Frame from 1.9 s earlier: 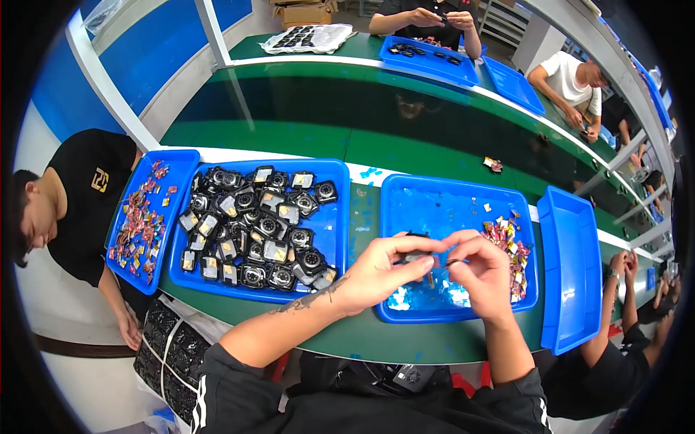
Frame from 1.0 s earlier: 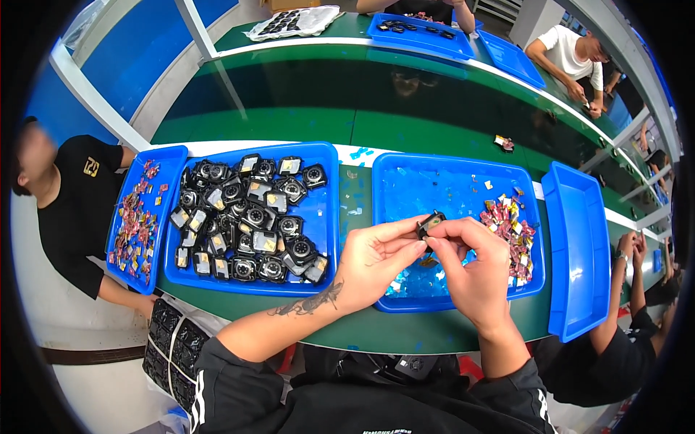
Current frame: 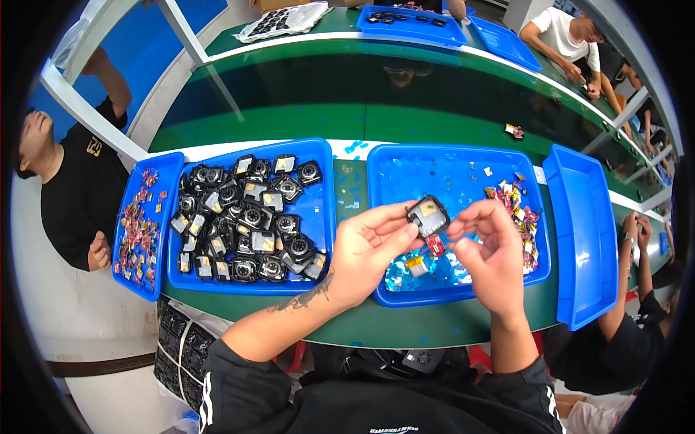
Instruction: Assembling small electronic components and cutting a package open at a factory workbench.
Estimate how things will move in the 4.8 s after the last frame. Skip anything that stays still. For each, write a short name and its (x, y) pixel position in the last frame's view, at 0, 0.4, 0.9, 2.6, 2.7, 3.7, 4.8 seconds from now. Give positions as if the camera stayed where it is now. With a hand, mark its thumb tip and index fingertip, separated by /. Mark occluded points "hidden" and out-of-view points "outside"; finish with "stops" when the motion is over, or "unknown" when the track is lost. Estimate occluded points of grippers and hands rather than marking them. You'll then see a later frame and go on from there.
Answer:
black plastic watch housing: (428, 217) (431, 217) (429, 243) (433, 118) (441, 118) (448, 117) (448, 117)
small red circuit board with battery: (433, 246) (440, 244) (444, 261) (433, 120) (442, 120) (449, 120) (449, 120)
left hand: (414, 231)/(420, 205) (417, 234)/(420, 200) (428, 264)/(434, 251) unknown
right hand: (451, 240)/(468, 219) (445, 253)/(451, 242) (449, 266)/(454, 261) (436, 120)/(447, 110) (446, 118)/(455, 110) outside outside

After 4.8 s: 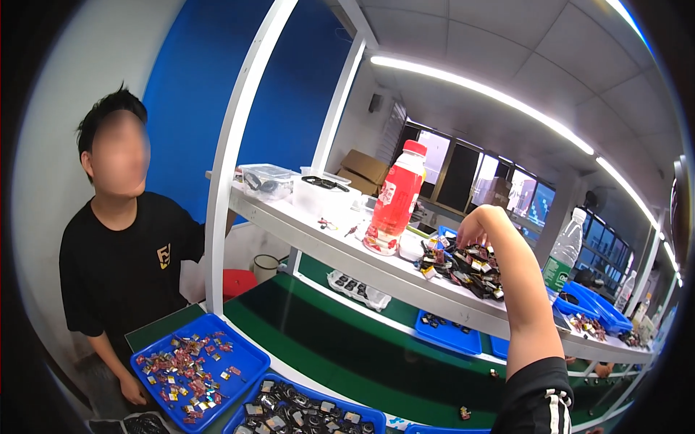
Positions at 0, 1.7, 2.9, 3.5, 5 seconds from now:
scissors with red and yellow handles: hidden (390, 182) hidden outside outside
right hand: (459, 249)/(458, 244) (447, 155)/(432, 129) (165, 414)/(166, 409) outside/(438, 425) outside

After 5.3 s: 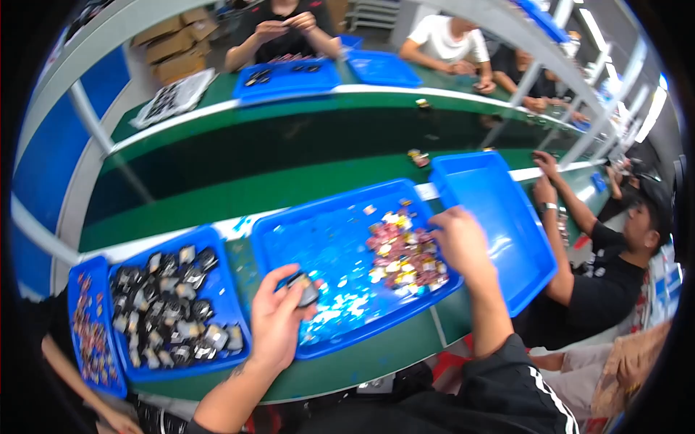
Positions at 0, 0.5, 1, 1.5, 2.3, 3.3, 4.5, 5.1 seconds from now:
black plastic watch housing: (302, 290) (276, 274) (292, 287) (279, 282) (294, 281) (315, 284) (313, 293) (309, 295)
small red circuit board with battery: hidden (399, 235) (321, 294) (305, 280) (318, 297) (320, 306) (334, 317) (317, 289)
left hand: (294, 286)/(295, 271) (309, 299)/(307, 278) (332, 307)/(328, 293) (319, 292)/(318, 285) (302, 286)/(296, 254) (321, 305)/(320, 271) (324, 312)/(329, 293) (324, 306)/(320, 276)
right hand: (432, 234)/(429, 222) (402, 236)/(402, 229) (335, 288)/(336, 282) (343, 294)/(342, 287) (348, 292)/(349, 280) (331, 294)/(329, 288) (347, 301)/(346, 293) (333, 294)/(340, 272)

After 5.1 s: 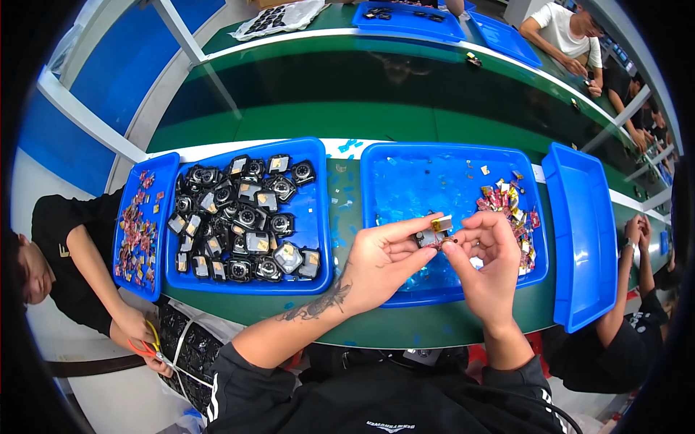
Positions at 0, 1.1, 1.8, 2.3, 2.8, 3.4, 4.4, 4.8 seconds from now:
black plastic watch housing: (429, 237) (430, 113) (495, 116) stops
black plastic watch housing: hidden hidden (343, 187) (365, 196) (398, 210) (398, 222) (389, 219) (393, 206)
small red circuit board with battery: (442, 233) (426, 112) (497, 118) stops
small red circuit board with battery: hidden hidden hidden hidden (466, 251) (429, 253) (431, 234) (448, 237)
left hand: (432, 255)/(437, 221) (317, 182)/(321, 149) (331, 169)/(349, 175) (380, 208)/(386, 178) (423, 252)/(437, 213) (425, 250)/(429, 237) (420, 240)/(423, 234) (400, 215)/(397, 185)
right hand: (446, 245)/(462, 224) (438, 121)/(446, 103) (511, 172)/(509, 166) (507, 202)/(507, 191) (470, 220)/(464, 209) (437, 246)/(437, 231) (444, 232)/(444, 223) (464, 228)/(458, 215)

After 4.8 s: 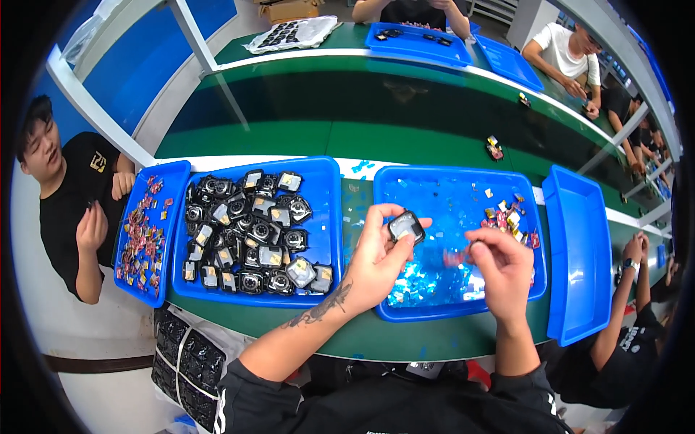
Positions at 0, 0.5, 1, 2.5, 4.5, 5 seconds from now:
black plastic watch housing: (405, 228) (414, 265) (431, 237) (449, 205) hidden hidden
small red circuit board with battery: (455, 257) (427, 275) (437, 263) (454, 233) hidden hidden
left hand: (411, 236)/(409, 208) (414, 260)/(410, 238) (422, 245)/(429, 220) (449, 220)/(446, 193) (461, 216)/(462, 203) (457, 178)/(450, 166)
right hand: (470, 249)/(465, 237) (435, 274)/(432, 265) (458, 257)/(454, 245) (448, 246)/(460, 225) (130, 19)/(139, 8) unknown

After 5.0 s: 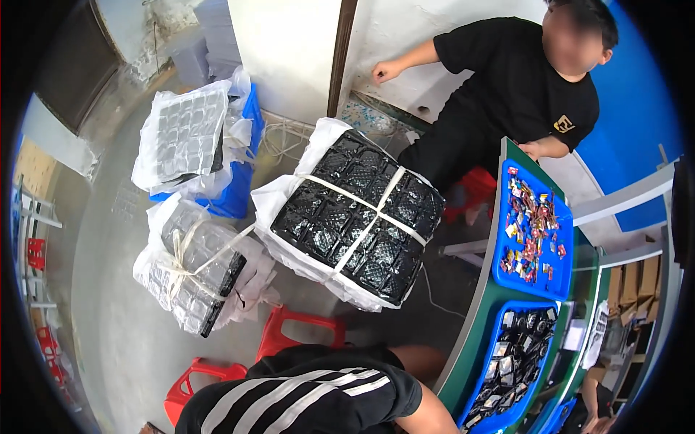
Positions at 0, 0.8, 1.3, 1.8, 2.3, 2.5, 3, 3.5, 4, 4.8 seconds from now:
scissors with red and yellow handles: hidden hidden (525, 320) (384, 297) (378, 279) (373, 267) (374, 258) (374, 241) (392, 288) (656, 320)
white packing strap: (378, 212) (378, 212) (378, 212) (378, 212) (385, 211) (383, 209) (377, 203) (370, 206) (309, 357) hidden
left hand: outside outside (515, 307)/(536, 291) (361, 261)/(365, 253) (373, 201)/(371, 197) (373, 199)/(371, 198) (371, 192)/(370, 194) (369, 204)/(368, 203) (346, 166)/(351, 176) (446, 369)/(451, 368)

